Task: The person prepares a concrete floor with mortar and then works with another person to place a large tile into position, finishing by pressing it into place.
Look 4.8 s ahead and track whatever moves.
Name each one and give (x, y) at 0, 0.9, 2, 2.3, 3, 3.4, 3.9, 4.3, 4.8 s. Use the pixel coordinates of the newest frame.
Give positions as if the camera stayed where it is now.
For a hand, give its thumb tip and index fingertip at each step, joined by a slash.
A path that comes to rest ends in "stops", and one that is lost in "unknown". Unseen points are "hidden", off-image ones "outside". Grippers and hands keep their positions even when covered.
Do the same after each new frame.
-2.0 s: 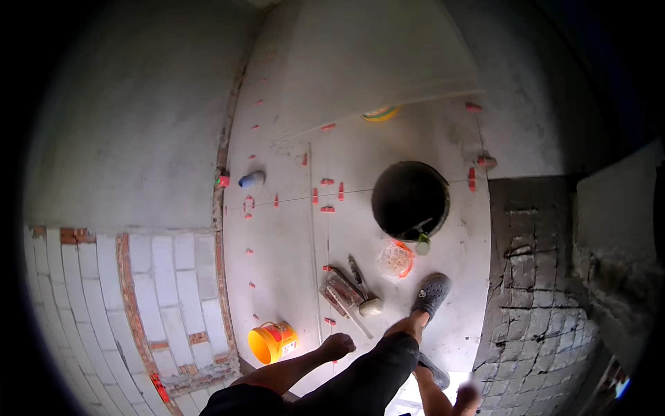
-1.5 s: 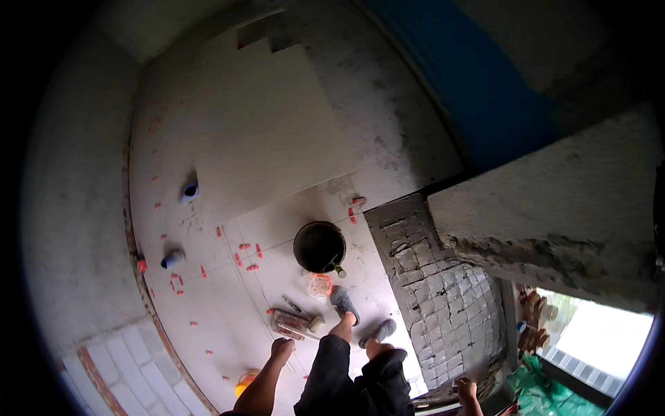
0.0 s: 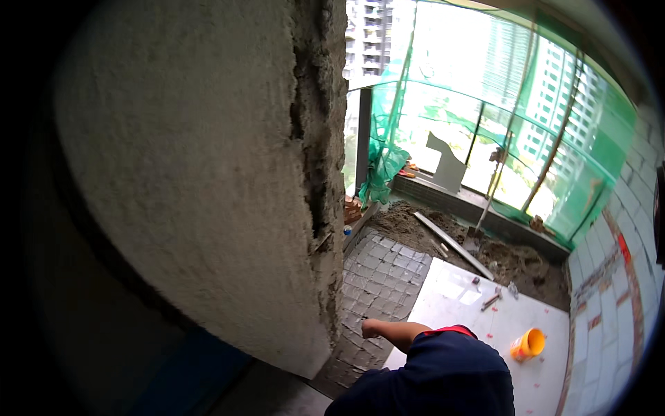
small white tile leveling clip: hidden hidden (335, 409) (350, 404) (348, 406) stops
small white tile leveling clip: hidden hidden hidden hidden (270, 387) (272, 389) (277, 394) (280, 395) (309, 385)
left hand: outside (183, 379)/(184, 374) (264, 371)/(261, 373) (266, 373)/(268, 374) (267, 387)/(268, 387) (268, 389)/(270, 389) (279, 393)/(279, 396) (282, 398)/(283, 401) (279, 406)/(284, 403)
right hand: (367, 338)/(368, 337) outside (333, 410)/(334, 408) (349, 404)/(352, 404) (348, 407)/(348, 407) (350, 407)/(350, 407) (299, 399)/(301, 397) (285, 402)/(286, 402) (319, 388)/(319, 386)

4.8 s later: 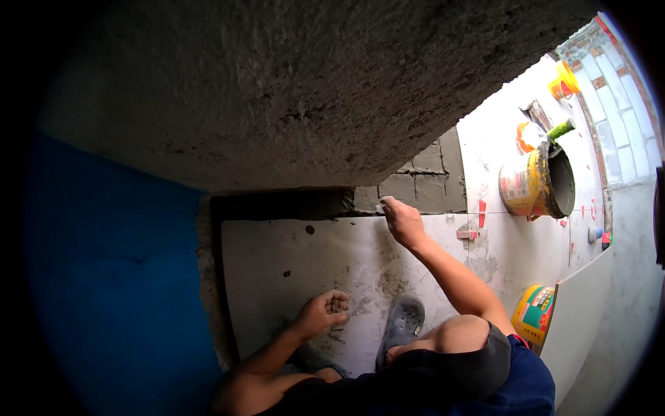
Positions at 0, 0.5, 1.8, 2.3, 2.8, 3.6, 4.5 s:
small white tile leveling clip: (380, 208) (367, 215) (347, 227) stops
small white tile leveling clip: (339, 305) (335, 302) (239, 247) (232, 213) (233, 214) (239, 214) hidden
left hand: (347, 318)/(348, 300) (344, 315)/(345, 299) (249, 246)/(242, 245) (230, 219)/(231, 209) (230, 223)/(234, 211) (231, 217)/(234, 220) (276, 282)/(259, 270)
right hand: (387, 209)/(384, 203) (373, 219)/(372, 217) (367, 257)/(367, 255) (372, 319)/(374, 315) (371, 314)/(374, 310) (365, 313)/(369, 309) (371, 305)/(374, 303)

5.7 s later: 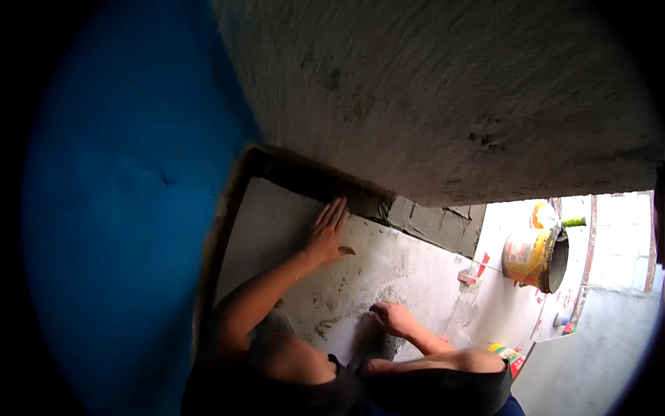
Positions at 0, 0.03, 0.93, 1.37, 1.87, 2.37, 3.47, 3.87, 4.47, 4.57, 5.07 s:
left hand: (358, 249)/(346, 205) (353, 245)/(340, 202) (206, 223)/(215, 94) (389, 164)/(272, 70) (400, 171)/(392, 91) (532, 186)/(552, 90) unknown
right hand: (373, 315)/(376, 312) (373, 314)/(376, 313) (364, 312)/(367, 308) (362, 306)/(365, 304) (374, 304)/(375, 296) (379, 321)/(384, 309) unknown

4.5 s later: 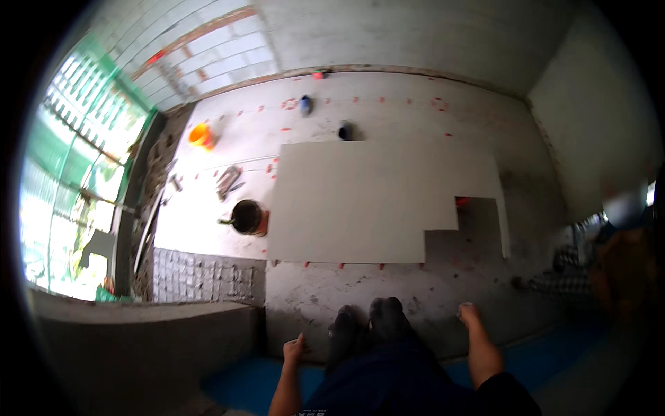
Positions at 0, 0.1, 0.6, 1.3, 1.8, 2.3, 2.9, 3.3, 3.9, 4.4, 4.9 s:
blue and grey tile vibrator tool: hidden hidden (577, 284) (552, 275) (481, 288) (340, 334) (317, 346) (325, 345) stops
left hand: (303, 334)/(307, 343) (306, 335)/(307, 340) (293, 323)/(295, 317) (340, 342)/(339, 342) (407, 341)/(410, 338) (349, 327)/(354, 331) (321, 342)/(319, 351) (328, 343)/(327, 351) (342, 362)/(344, 365) (311, 345)/(317, 347) (277, 299)/(272, 304)
right hand: (460, 307)/(460, 308) (459, 307)/(458, 308) (471, 339)/(473, 337) (572, 271)/(572, 266) (500, 290)/(499, 280) (364, 338)/(358, 332) (358, 315)/(360, 311) (337, 307)/(334, 304) (251, 226)/(257, 233) (277, 221)/(275, 228) (235, 213)/(238, 215)

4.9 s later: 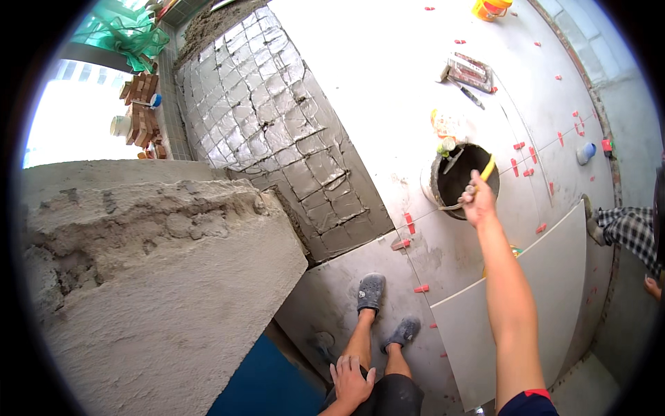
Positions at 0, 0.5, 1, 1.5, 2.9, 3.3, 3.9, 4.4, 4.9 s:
mortar bucket with green-handled trowel: (462, 182) (441, 213) (407, 396) outside outside stops
left hand: (375, 372)/(358, 358) (371, 362)/(360, 347) (350, 384)/(337, 371) (339, 376)/(324, 361) (423, 407)/(420, 402) (449, 408)/(451, 403) outside outside outside
right hand: (474, 172)/(474, 182) (470, 228)/(473, 235) outside outside outside outside outside outside outside

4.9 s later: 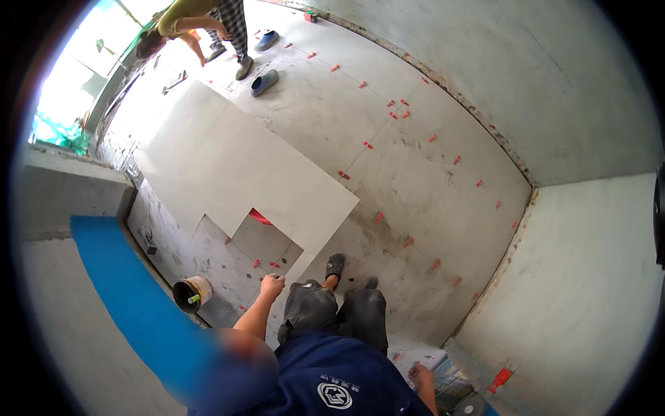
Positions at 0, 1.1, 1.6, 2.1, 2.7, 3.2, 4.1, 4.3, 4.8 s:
large notched beige tile: (234, 168) (234, 168) (234, 168) (234, 168) (234, 168) (234, 168) (233, 170) (231, 162) (224, 124)
left hand: (284, 277)/(283, 282) (310, 303)/(310, 298) (303, 286)/(304, 288) (328, 267)/(319, 270) (299, 232)/(297, 244) (300, 231)/(301, 242) (286, 236)/(285, 248) (273, 236)/(272, 252) (260, 167)/(267, 180)
right hand: (420, 366)/(418, 366) (397, 227)/(397, 227) (414, 177)/(418, 178) (385, 161)/(385, 162) (347, 191)/(355, 193) (353, 193)/(359, 194) (354, 187)/(363, 190) (353, 175)/(360, 179) (359, 84)/(361, 93)

